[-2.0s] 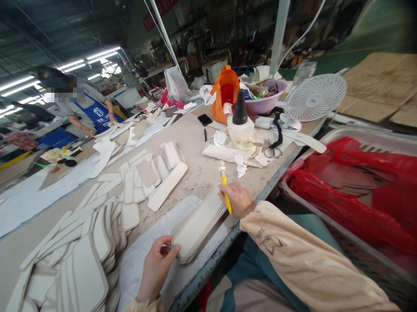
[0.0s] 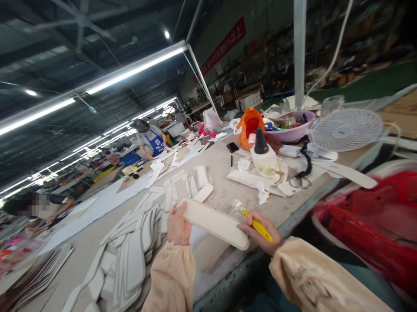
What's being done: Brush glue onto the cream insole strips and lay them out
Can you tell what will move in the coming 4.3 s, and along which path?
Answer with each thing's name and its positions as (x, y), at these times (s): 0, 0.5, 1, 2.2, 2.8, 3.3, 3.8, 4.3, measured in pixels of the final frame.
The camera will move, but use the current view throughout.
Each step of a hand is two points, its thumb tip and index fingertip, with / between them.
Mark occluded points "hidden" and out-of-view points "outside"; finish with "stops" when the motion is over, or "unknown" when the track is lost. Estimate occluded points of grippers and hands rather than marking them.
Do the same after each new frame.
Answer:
yellow-handled glue brush: (253, 222) (257, 223) (255, 220) (247, 227) (244, 227) (244, 223) (249, 221) (233, 237)
cream insole strip: (214, 223) (221, 223) (217, 223) (219, 226) (221, 227) (192, 204) (175, 198) (175, 198)
left hand: (188, 202)/(182, 200) (188, 203)/(192, 200) (185, 207)/(192, 200) (195, 210)/(196, 208) (203, 213)/(205, 212) (182, 195)/(182, 192) (187, 196)/(191, 195) (235, 251)/(241, 247)
right hand: (242, 228)/(252, 227) (245, 225)/(254, 227) (246, 221)/(254, 224) (238, 231)/(246, 234) (237, 232)/(243, 235) (237, 229)/(242, 229) (239, 228)/(243, 228) (232, 246)/(228, 246)

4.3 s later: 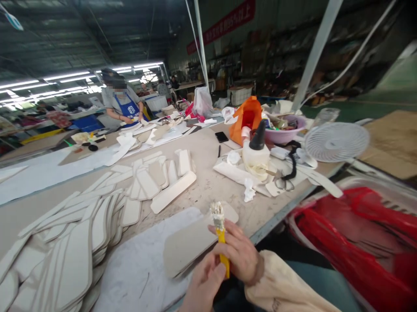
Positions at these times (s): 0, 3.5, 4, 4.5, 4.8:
yellow-handled glue brush: (222, 241) hidden (181, 204) (155, 196) (127, 188)
right hand: (221, 254)/(214, 251) (255, 190)/(255, 193) (249, 194)/(251, 202) (258, 190)/(262, 196) (254, 160)/(255, 166)

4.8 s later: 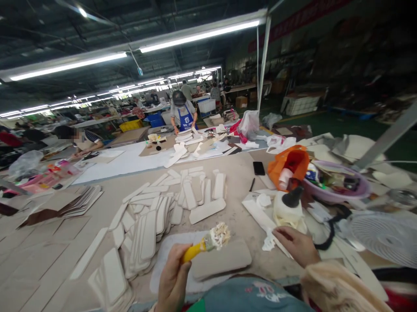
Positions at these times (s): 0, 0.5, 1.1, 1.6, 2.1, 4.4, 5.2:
yellow-handled glue brush: (199, 247) (212, 245) (218, 245) (227, 247) (227, 248) (220, 245) (220, 242)
left hand: (188, 261)/(191, 247) (193, 259)/(197, 245) (196, 259)/(202, 244) (203, 260)/(211, 244) (207, 261)/(213, 245) (213, 253)/(215, 259) (212, 251)/(215, 256)
right hand: (275, 233)/(276, 236) (263, 242)/(259, 242) (256, 240)/(252, 238) (263, 245)/(260, 245) (260, 245)/(258, 244) (275, 243)/(274, 250) (277, 246)/(273, 245)

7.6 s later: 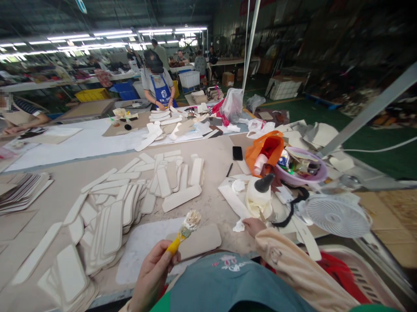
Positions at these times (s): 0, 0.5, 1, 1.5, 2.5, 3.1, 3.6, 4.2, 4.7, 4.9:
yellow-handled glue brush: (180, 237) (179, 242) (178, 244) (172, 246) (183, 244) (185, 245) (188, 244) (182, 243) (174, 231) (180, 232)
left hand: (170, 250)/(174, 251) (169, 253)/(174, 253) (164, 265)/(164, 256) (150, 267)/(155, 260) (155, 262)/(165, 259) (160, 261)/(169, 258) (163, 264)/(172, 258) (157, 258)/(164, 255) (163, 244)/(168, 252) (167, 242)/(175, 251)

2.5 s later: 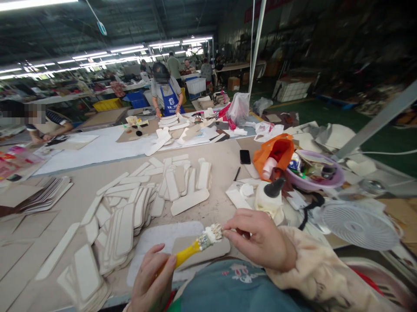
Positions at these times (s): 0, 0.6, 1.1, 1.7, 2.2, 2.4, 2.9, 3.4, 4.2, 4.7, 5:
yellow-handled glue brush: (194, 248) (196, 249) (199, 249) (193, 246) (185, 235) (191, 236) (188, 250) (182, 253) (183, 235) (180, 234) (178, 234)
left hand: (168, 264)/(177, 262) (171, 264)/(181, 261) (174, 267)/(183, 261) (169, 261)/(176, 258) (174, 247)/(179, 256) (179, 245)/(186, 255) (176, 256)/(181, 263) (171, 261)/(177, 263) (175, 244)/(182, 254) stops
right hand: (228, 234)/(223, 234) (227, 231)/(224, 232) (233, 235)/(228, 239) (245, 217)/(241, 219) (260, 233)/(257, 237) (259, 237)/(255, 240) (254, 239)/(251, 241) (253, 239)/(252, 239) (256, 239)/(250, 237) (256, 239)/(255, 231) (255, 236)/(251, 223)

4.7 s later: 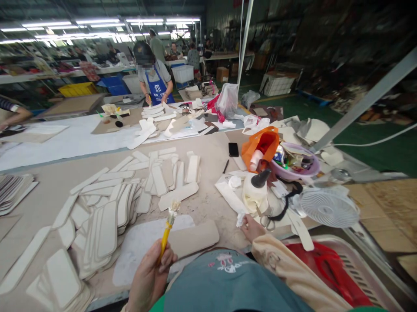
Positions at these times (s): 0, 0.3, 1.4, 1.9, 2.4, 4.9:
yellow-handled glue brush: (167, 231) (166, 230) (156, 238) (160, 234) (157, 235) (165, 226)
left hand: (161, 241)/(168, 249) (160, 243)/(167, 250) (151, 252)/(159, 255) (156, 247)/(163, 252) (153, 250)/(160, 254) (164, 240)/(165, 244)
right hand: (244, 227)/(243, 221) (243, 225)/(239, 213) (246, 222)/(244, 216) (249, 222)/(246, 223) (245, 220)/(240, 218) (236, 215)/(240, 215)

